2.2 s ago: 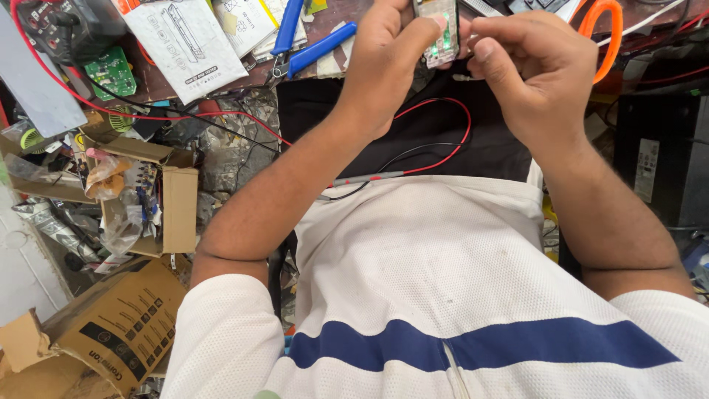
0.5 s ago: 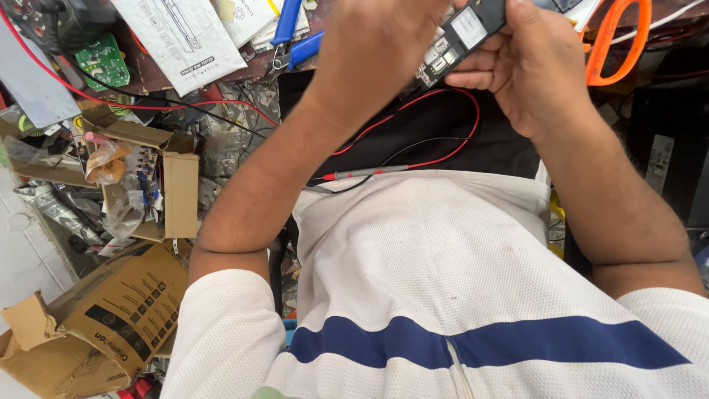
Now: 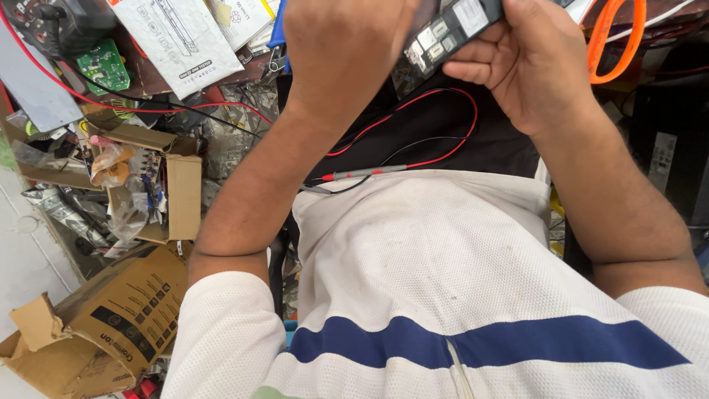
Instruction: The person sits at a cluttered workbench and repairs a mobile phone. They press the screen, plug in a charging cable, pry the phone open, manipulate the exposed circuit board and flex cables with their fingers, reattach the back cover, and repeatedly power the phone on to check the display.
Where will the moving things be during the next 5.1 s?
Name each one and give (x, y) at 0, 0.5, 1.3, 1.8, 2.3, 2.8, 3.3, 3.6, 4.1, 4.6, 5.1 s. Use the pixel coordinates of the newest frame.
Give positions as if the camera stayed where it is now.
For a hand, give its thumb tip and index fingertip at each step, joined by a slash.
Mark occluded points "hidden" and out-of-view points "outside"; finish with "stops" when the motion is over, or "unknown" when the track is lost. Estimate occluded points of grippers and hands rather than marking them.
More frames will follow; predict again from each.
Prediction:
phone circuit board with screen: (430, 47) (445, 17) (475, 11) (460, 32) (462, 36) (466, 41) (463, 44) (462, 42) (511, 82) (539, 182) (535, 179)
black plastic phone housing: (465, 20) (482, 13) hidden hidden hidden hidden hidden hidden hidden (529, 87) (530, 96)
left hand: outside/(390, 11) (446, 55)/(437, 35) (470, 33)/(460, 21) unknown
right hand: outside/(468, 7) outside/(495, 11) (489, 24)/outside (507, 40)/outside (508, 57)/(460, 4) (512, 63)/(467, 16) (510, 68)/(462, 23) (509, 68)/(463, 19) (534, 109)/(493, 37) (527, 235)/(502, 108) (528, 228)/(501, 125)

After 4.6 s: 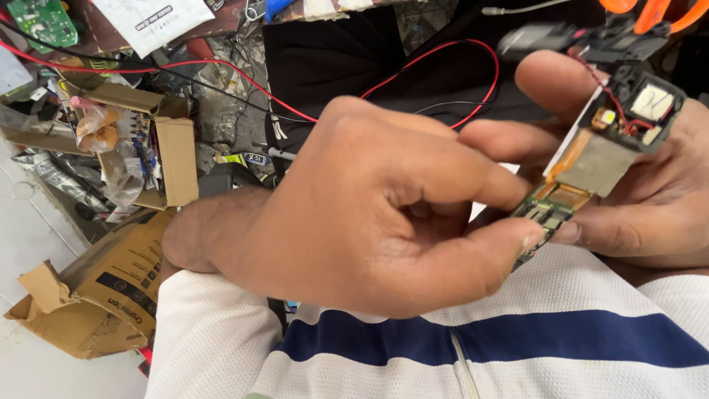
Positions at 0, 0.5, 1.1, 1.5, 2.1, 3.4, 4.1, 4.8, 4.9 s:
phone circuit board with screen: (587, 172) (582, 167) (579, 165) (570, 146) (568, 129) (585, 145) (596, 158) (600, 153) (599, 152)
black plastic phone housing: (582, 42) (582, 56) (598, 52) (580, 35) (567, 25) (568, 33) (587, 41) (598, 38) (597, 37)
left hand: (515, 238)/(515, 214) (502, 231)/(501, 198) (503, 221)/(498, 188) (496, 206)/(492, 177) (503, 196)/(505, 168) (532, 235)/(513, 187) (547, 256)/(530, 193) (552, 260)/(539, 192) (554, 260)/(536, 191)
right hand: (558, 227)/(542, 70) (559, 217)/(543, 94) (555, 211)/(544, 87) (537, 187)/(527, 65) (542, 177)/(525, 54) (552, 175)/(522, 60) (571, 185)/(533, 71) (588, 164)/(532, 67) (586, 169)/(533, 64)

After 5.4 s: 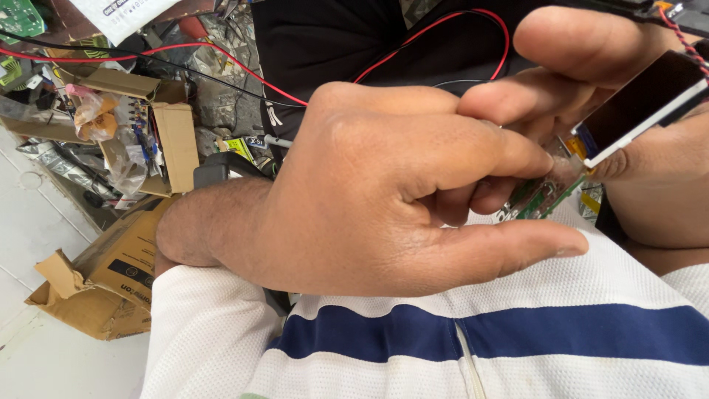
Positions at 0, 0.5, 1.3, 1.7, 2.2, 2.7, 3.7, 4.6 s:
phone circuit board with screen: (609, 135) (605, 126) (613, 139) (615, 137) (613, 138) (613, 135) (602, 132) (601, 120)
black plastic phone housing: (631, 6) (581, 4) hidden hidden hidden hidden hidden hidden
left hand: (551, 253)/(536, 180) (528, 210)/(526, 171) (520, 206)/(526, 186) (521, 208)/(522, 191) (524, 211)/(523, 187) (523, 209)/(522, 183) (509, 201)/(510, 178) (504, 192)/(522, 167)
right hand: (576, 167)/(538, 37) (566, 160)/(554, 32) (587, 189)/(559, 42) (581, 193)/(561, 37) (577, 187)/(549, 39) (594, 180)/(548, 43) (577, 189)/(544, 26) (579, 174)/(537, 20)

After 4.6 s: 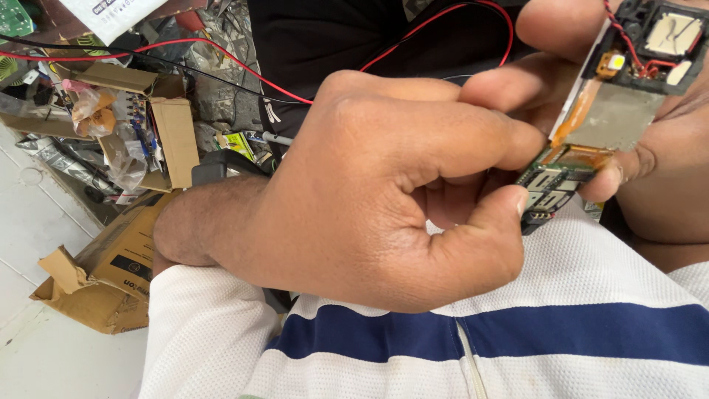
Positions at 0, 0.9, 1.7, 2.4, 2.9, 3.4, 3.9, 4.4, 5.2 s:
phone circuit board with screen: (600, 124) (596, 125) (600, 125) (609, 136) (591, 121) (596, 61) (545, 113) (492, 43) (371, 68)
black plastic phone housing: hidden hidden hidden hidden hidden outside (561, 9) (378, 5) (325, 84)
left hand: (501, 197)/(519, 173) (502, 195)/(519, 164) (499, 196)/(520, 164) (518, 199)/(536, 165) (501, 169)/(514, 150) (508, 94)/(459, 92) (538, 25)/(549, 32) outside (365, 89)/(341, 55)
right hand: (578, 177)/(537, 18) (589, 177)/(534, 30) (574, 172)/(543, 20) (584, 178)/(575, 45) (569, 170)/(541, 38) (557, 106)/(528, 55) (562, 113)/(523, 91) (525, 78)/outside (402, 103)/outside

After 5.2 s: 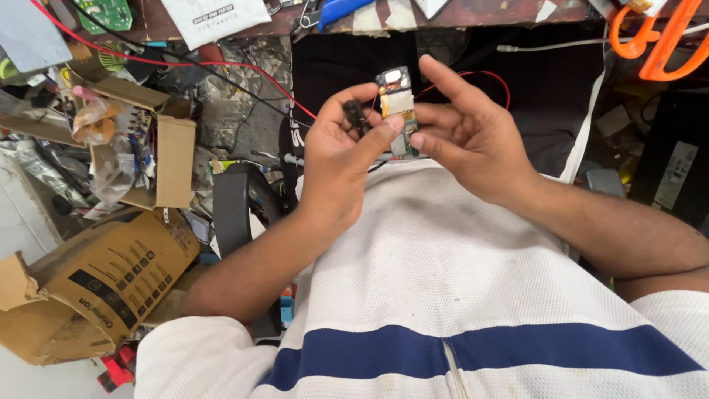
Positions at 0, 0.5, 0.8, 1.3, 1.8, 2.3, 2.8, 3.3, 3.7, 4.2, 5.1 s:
phone circuit board with screen: (398, 107) (407, 93) (401, 77) (417, 59) outside (558, 13) (577, 13) (580, 21) (584, 20) (577, 17) (572, 38)
black plastic phone housing: (356, 115) (380, 108) (375, 95) (386, 74) outside (497, 7) (514, 3) (516, 13) (517, 18) (518, 20) (517, 7)
white charging cable: (515, 49) (515, 49) (507, 49) (502, 81) (596, 42) (690, 31) (597, 52) (607, 50) (603, 50) (608, 46) (606, 113)
left hand: (391, 123)/(372, 94) (409, 111)/(412, 103) (404, 102)/(410, 88) (425, 83)/(425, 73) outside (541, 4)/outside (559, 3)/(565, 1) (572, 14)/(569, 3) (575, 19)/(566, 4) (580, 17)/(571, 7) (547, 50)/outside
right hand: (420, 140)/(427, 56) (438, 121)/(459, 45) (501, 83)/(502, 62) (519, 84)/(528, 91) (603, 61)/(600, 67) (648, 86)/(655, 75) (624, 70)/(602, 100) (630, 75)/(607, 99) (623, 77)/(607, 99) (623, 70)/(599, 89) (575, 68)/(607, 66)

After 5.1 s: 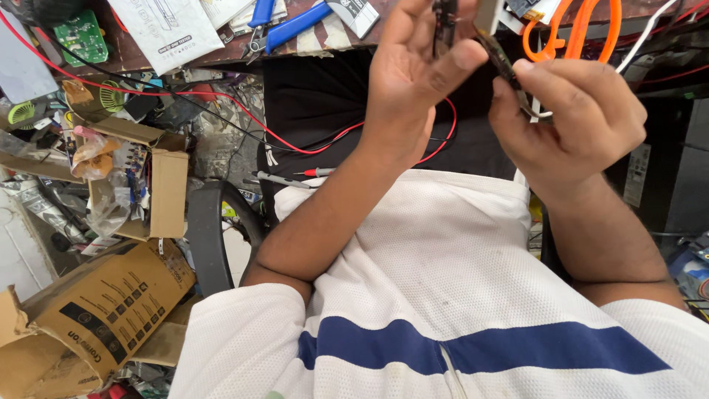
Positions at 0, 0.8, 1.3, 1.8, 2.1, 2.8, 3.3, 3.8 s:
phone circuit board with screen: (493, 47) (442, 44) (436, 41) (443, 56) (434, 51) (438, 47) (436, 47) (433, 51)
white charging cable: (532, 109) (607, 76) (597, 73) (522, 108) (611, 61) (609, 55) stops
left hand: (472, 58)/(451, 5) (451, 74)/(444, 54) (438, 71)/(438, 62) (451, 82)/(447, 52) (456, 79)/(404, 13) (460, 71)/(409, 18) (460, 73)/(410, 21) (460, 72)/(412, 30)
right hand: (500, 72)/(521, 67) (475, 82)/(464, 78) (455, 95)/(458, 88) (469, 88)/(482, 78) (462, 88)/(472, 70) stops

